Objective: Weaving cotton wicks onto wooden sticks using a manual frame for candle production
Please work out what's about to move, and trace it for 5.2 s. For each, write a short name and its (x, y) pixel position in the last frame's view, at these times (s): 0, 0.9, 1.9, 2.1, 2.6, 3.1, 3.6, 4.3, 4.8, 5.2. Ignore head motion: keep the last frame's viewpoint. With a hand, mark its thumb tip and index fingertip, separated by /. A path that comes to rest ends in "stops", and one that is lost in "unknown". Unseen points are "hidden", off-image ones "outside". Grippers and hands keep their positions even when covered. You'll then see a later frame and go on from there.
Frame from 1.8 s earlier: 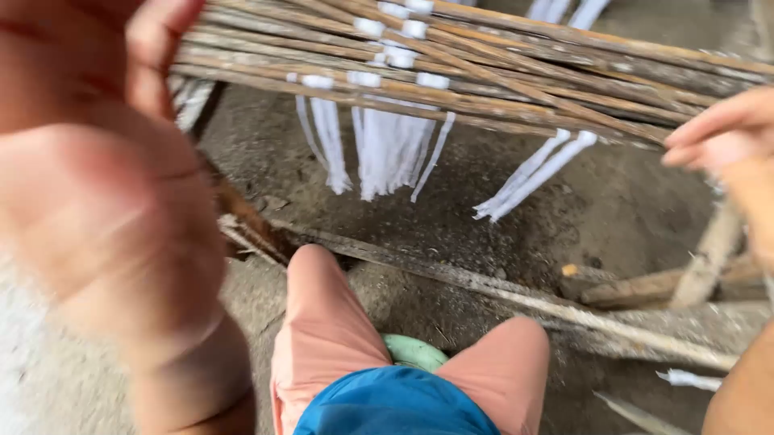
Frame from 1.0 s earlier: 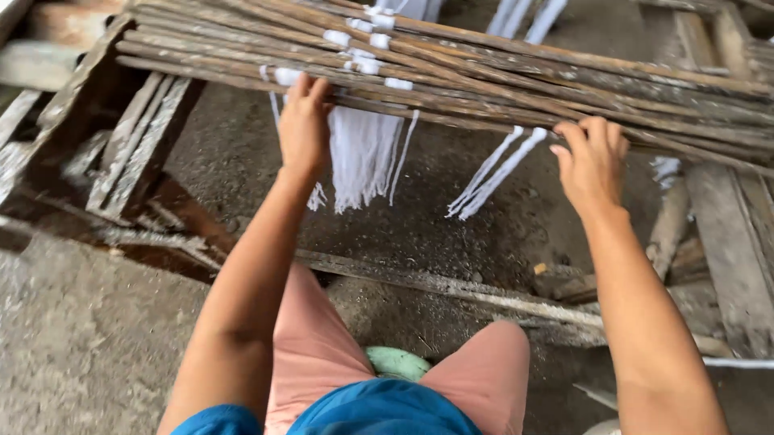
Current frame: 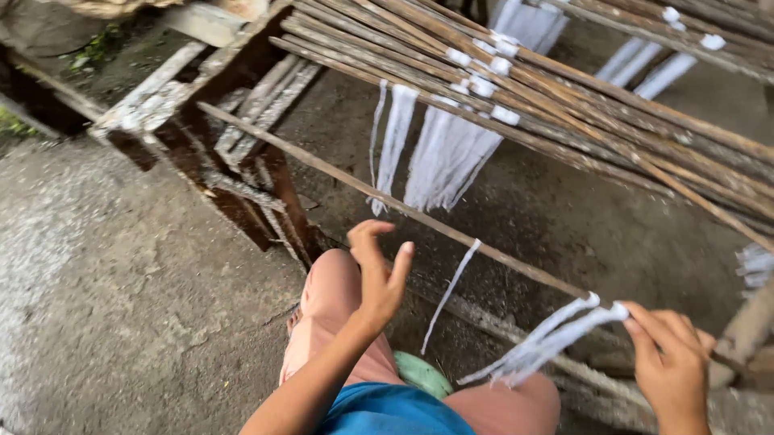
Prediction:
long wooden stick: (478, 247) (516, 281) (476, 268) (497, 258) (507, 311) (573, 288) (495, 280) (474, 265) (486, 265) (486, 265)
bunch of white cotton wicks: (556, 338) (451, 290) (445, 281) (454, 270) (429, 299) (460, 271) (480, 289) (475, 283) (469, 277) (458, 286)
left hand: (406, 245)/(392, 232) (467, 275)/(462, 276) (458, 280)/(458, 283) (461, 270)/(463, 270) (439, 308)/(436, 313) (479, 283)/(481, 283) (478, 308)/(482, 303) (473, 298)/(475, 303) (473, 287)/(475, 288) (462, 266)/(467, 271)
right hand: (630, 320)/(624, 306) (625, 339)/(631, 319) (529, 315)/(526, 299) (571, 298)/(551, 285) (554, 346)/(536, 332) (591, 299)/(578, 291) (594, 329)/(575, 317) (586, 320)/(568, 309) (492, 300)/(490, 283) (501, 291)/(498, 284)

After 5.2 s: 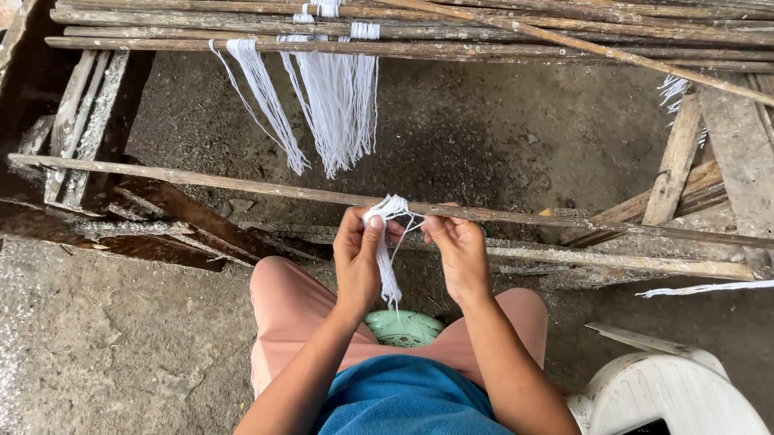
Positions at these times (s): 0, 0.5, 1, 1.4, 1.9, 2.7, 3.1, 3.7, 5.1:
bunch of white cotton wicks: (386, 236) (388, 230) (383, 223) (371, 219) (355, 216) (339, 217) (346, 215) (344, 213) (367, 213)
left hand: (376, 217)/(385, 219) (395, 227)/(388, 227) (388, 229)/(389, 226) (367, 222)/(373, 219) (357, 220)/(358, 225) (348, 216)/(343, 217) (359, 220)/(354, 225) (358, 220)/(352, 225) (371, 218)/(374, 220)
right hand: (431, 222)/(426, 216) (430, 228)/(420, 224) (398, 236)/(398, 222) (419, 213)/(422, 212) (431, 218)/(416, 208) (704, 248)/(701, 265) (714, 239)/(712, 256) (721, 237)/(703, 255) (447, 253)/(457, 244)

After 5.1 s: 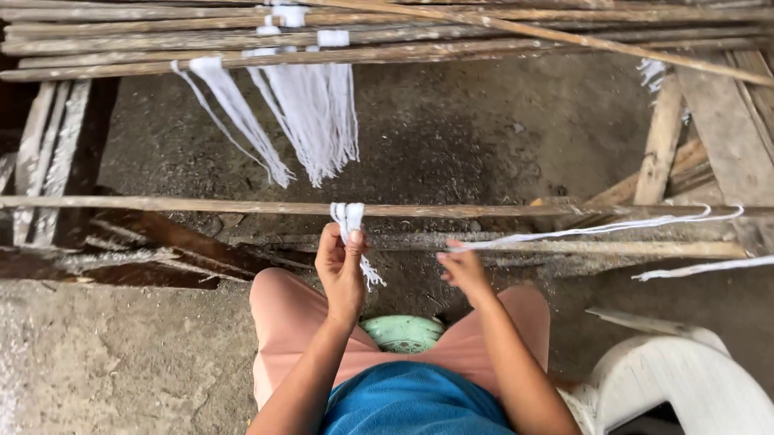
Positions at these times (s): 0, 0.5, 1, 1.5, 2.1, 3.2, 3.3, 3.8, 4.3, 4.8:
right hand: (439, 254)/(449, 243) (362, 226)/(359, 217) (367, 217)/(369, 213) (392, 224)/(386, 203) (388, 209)/(383, 204) (390, 269)/(382, 279) (384, 282)/(377, 277) (439, 221)/(418, 228) (632, 220)/(614, 233) (624, 215)/(597, 219)

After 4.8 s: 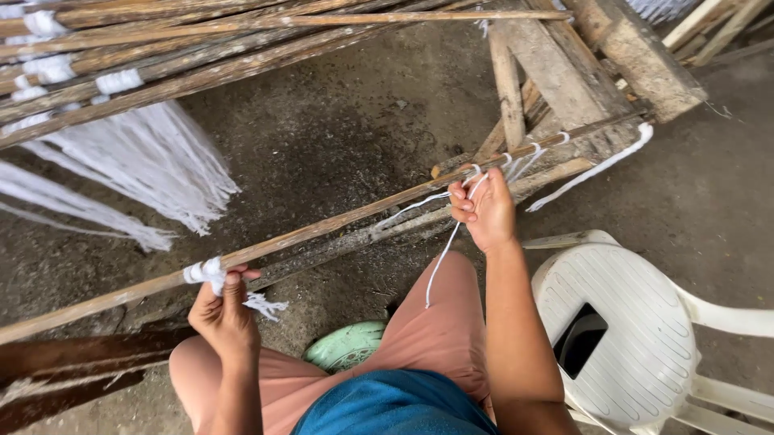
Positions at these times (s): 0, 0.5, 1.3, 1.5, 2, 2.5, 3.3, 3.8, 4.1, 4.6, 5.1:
bunch of white cotton wicks: (215, 277) (229, 271) (225, 272) (227, 274) (231, 270) (228, 268) (223, 269) (222, 273) (225, 271) (214, 273) (202, 279)
left hand: (234, 276)/(242, 271) (228, 278)/(241, 271) (226, 278)/(238, 272) (246, 276)/(240, 266) (241, 277)/(246, 275) (230, 274)/(234, 270) (232, 268)/(245, 266) (235, 271)/(249, 268) (231, 277)/(232, 274) (212, 281)/(219, 276) (213, 287)/(219, 281)
right hand: (486, 168)/(465, 179) (312, 272)/(306, 275) (279, 247)/(276, 243) (296, 242)/(290, 236) (244, 270)/(244, 258) (267, 246)/(258, 263) (436, 188)/(415, 203) (438, 176)/(407, 201) (372, 252)/(379, 251) (236, 266)/(227, 264) (217, 282)/(214, 263)

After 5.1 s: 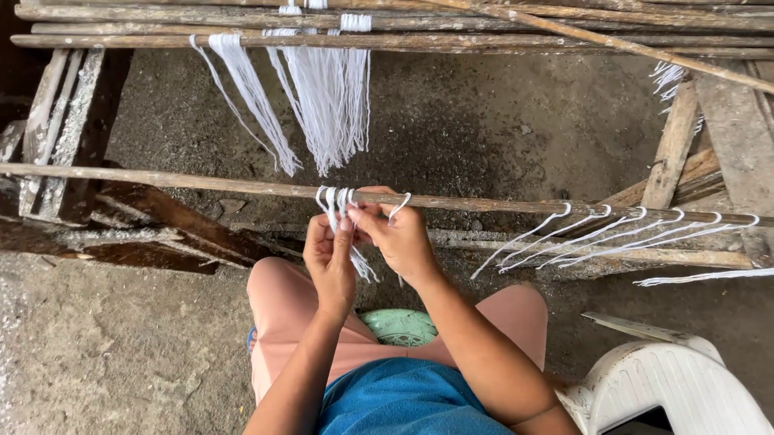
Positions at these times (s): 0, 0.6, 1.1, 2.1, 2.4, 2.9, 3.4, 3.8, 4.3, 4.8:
left hand: (344, 222)/(348, 220) (339, 208)/(338, 212) (339, 211)/(338, 218) (326, 222)/(328, 222) (324, 220)/(329, 220) (334, 228)/(341, 231) (342, 220)/(347, 214) (344, 206)/(344, 206) (340, 200)/(338, 218) (341, 198)/(344, 215)
right hand: (348, 219)/(350, 203) (496, 216)/(472, 218) (498, 219)/(458, 228) (331, 215)/(329, 211) (364, 207)/(355, 204) (342, 213)/(342, 210) (349, 209)/(347, 204) (347, 207)/(347, 206) (383, 205)/(380, 199) (373, 208)/(367, 206)

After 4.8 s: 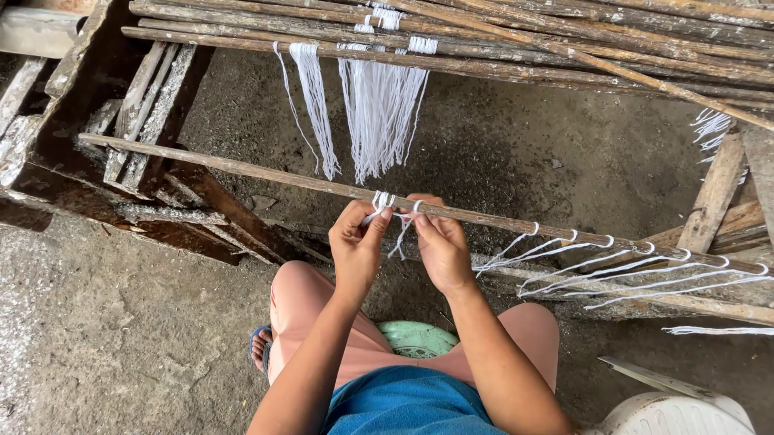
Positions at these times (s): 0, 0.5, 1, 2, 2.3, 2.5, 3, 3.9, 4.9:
bunch of white cotton wicks: (381, 208) (378, 208) (373, 210) (316, 192) stops
left hand: (390, 206)/(390, 221) (387, 210)/(387, 221) (383, 215)/(382, 213) (321, 191)/(326, 203) (323, 192)/(328, 202) (322, 193)/(327, 203) (311, 207)/(320, 205) (314, 209)/(328, 210) (315, 203)/(319, 198)
right hand: (416, 219)/(411, 217) (389, 257)/(381, 263) (385, 226)/(395, 185) (432, 220)/(406, 224) (475, 221)/(436, 222) (482, 217)/(439, 224) (409, 317)/(419, 325) (324, 200)/(325, 195) (331, 191)/(334, 196)

